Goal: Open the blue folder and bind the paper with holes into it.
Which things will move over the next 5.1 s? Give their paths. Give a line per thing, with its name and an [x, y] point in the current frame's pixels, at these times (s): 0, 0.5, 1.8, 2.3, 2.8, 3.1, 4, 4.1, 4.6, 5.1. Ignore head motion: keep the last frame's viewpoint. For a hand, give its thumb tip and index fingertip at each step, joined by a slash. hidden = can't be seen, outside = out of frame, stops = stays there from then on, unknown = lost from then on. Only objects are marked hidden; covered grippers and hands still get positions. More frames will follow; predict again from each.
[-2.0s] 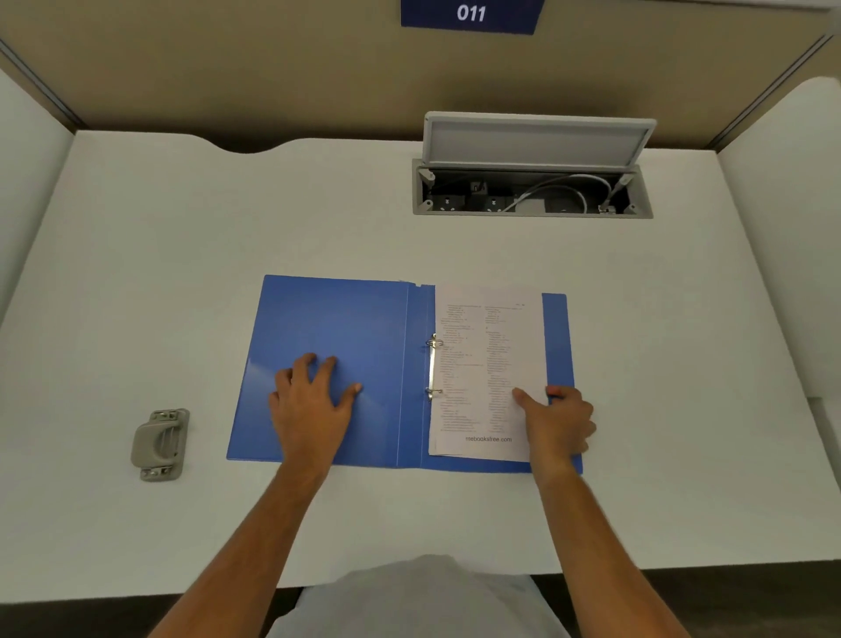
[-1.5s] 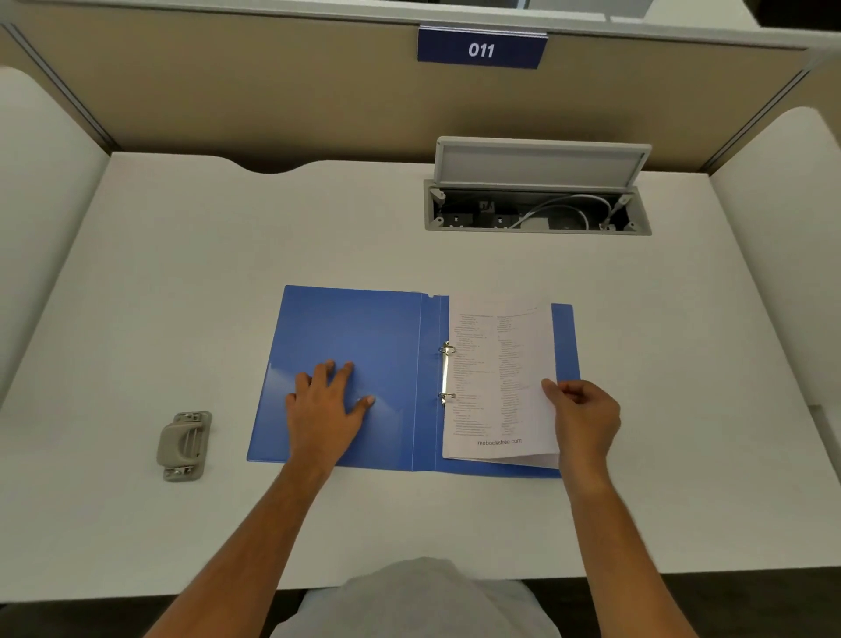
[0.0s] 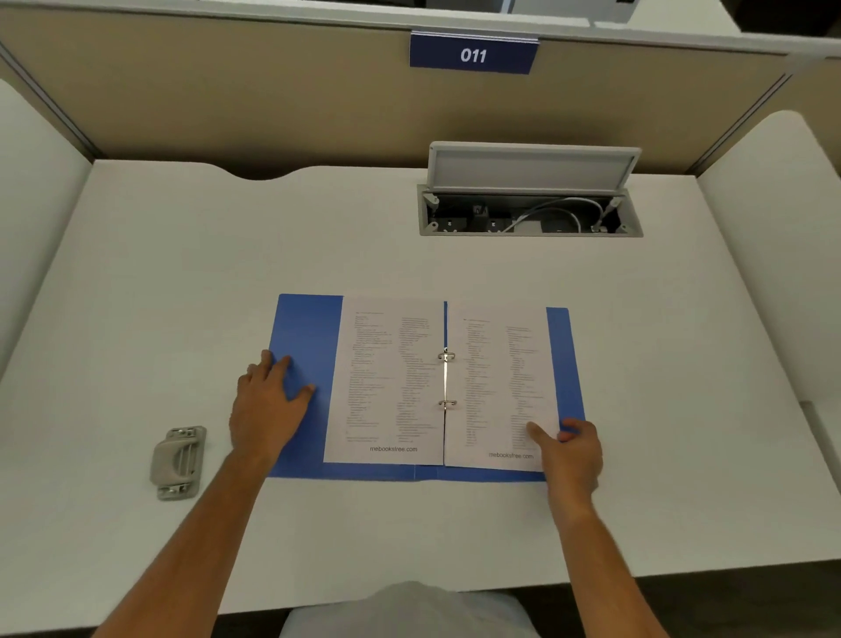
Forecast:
punched printed paper sheets: [444, 385] [446, 384] [443, 385] [446, 385] [440, 381] [419, 385] [448, 383] [448, 383] [438, 383] [387, 380]
left hand: [312, 386]/[285, 359] [318, 398]/[286, 355] stops
right hand: [526, 423]/[559, 423] [540, 418]/[552, 419] [531, 397]/[536, 395] [539, 417]/[552, 425] [426, 387]/[436, 395] [329, 400]/[337, 405] [509, 422]/[552, 421] [514, 419]/[549, 422] [479, 390]/[508, 376] [336, 393]/[353, 393]

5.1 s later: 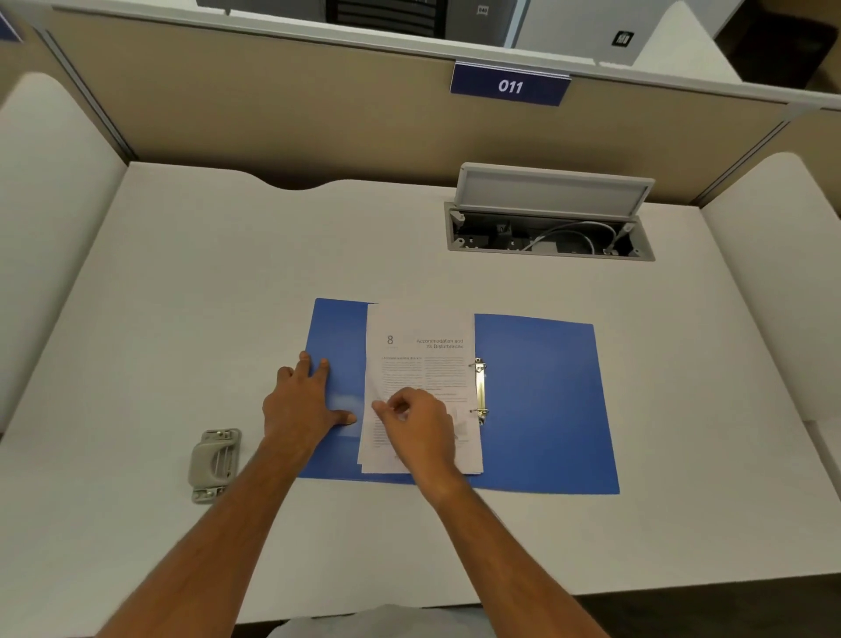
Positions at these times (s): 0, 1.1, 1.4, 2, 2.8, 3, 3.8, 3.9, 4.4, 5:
punched printed paper sheets: [420, 388] [425, 389] [425, 389] [425, 390] [519, 375] [534, 400] stops
left hand: [359, 409]/[324, 353] [358, 408]/[321, 351] [359, 408]/[322, 351] [358, 409]/[321, 352] [357, 410]/[321, 354] [359, 409]/[323, 354] [363, 416]/[330, 361] [363, 416]/[329, 362] [362, 415]/[327, 361] [340, 381]/[299, 371]
right hand: [378, 398]/[391, 399] [361, 458]/[387, 416] [375, 441]/[399, 392] [369, 408]/[400, 375] [532, 400]/[550, 373] [561, 429]/[573, 411] [473, 437]/[478, 414] [474, 428]/[481, 411] [471, 420]/[484, 377] [484, 443]/[494, 419]

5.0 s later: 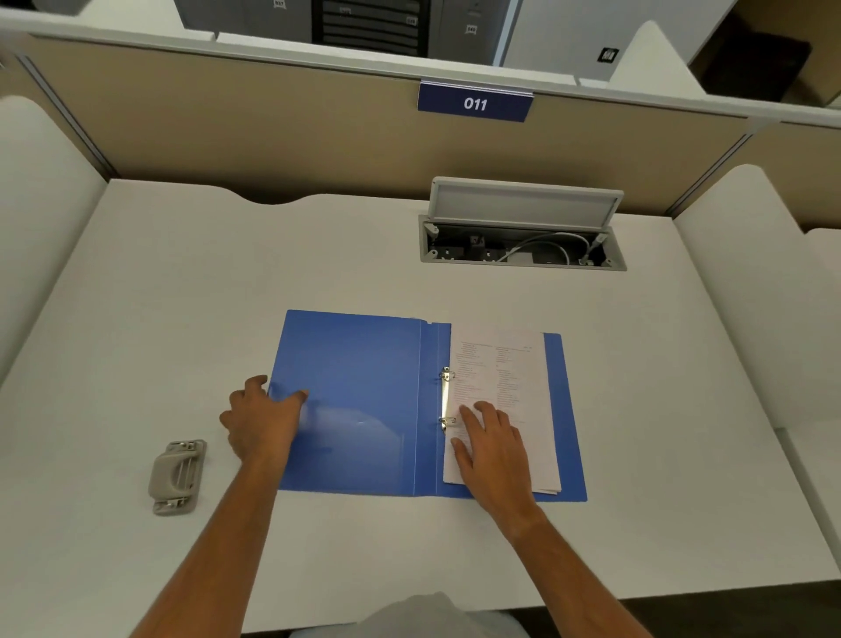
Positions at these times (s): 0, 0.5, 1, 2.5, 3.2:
blue ring binder folder: [426, 408] [419, 408] [418, 406] [460, 397] [352, 290]
left hand: [305, 391]/[266, 381] [285, 382]/[261, 385] [298, 346]/[303, 361] [445, 416]/[412, 372] [326, 299]/[300, 262]
right hand: [449, 452]/[461, 428] [450, 448]/[461, 411] [456, 440]/[460, 415] [463, 450]/[479, 407] [346, 326]/[371, 303]

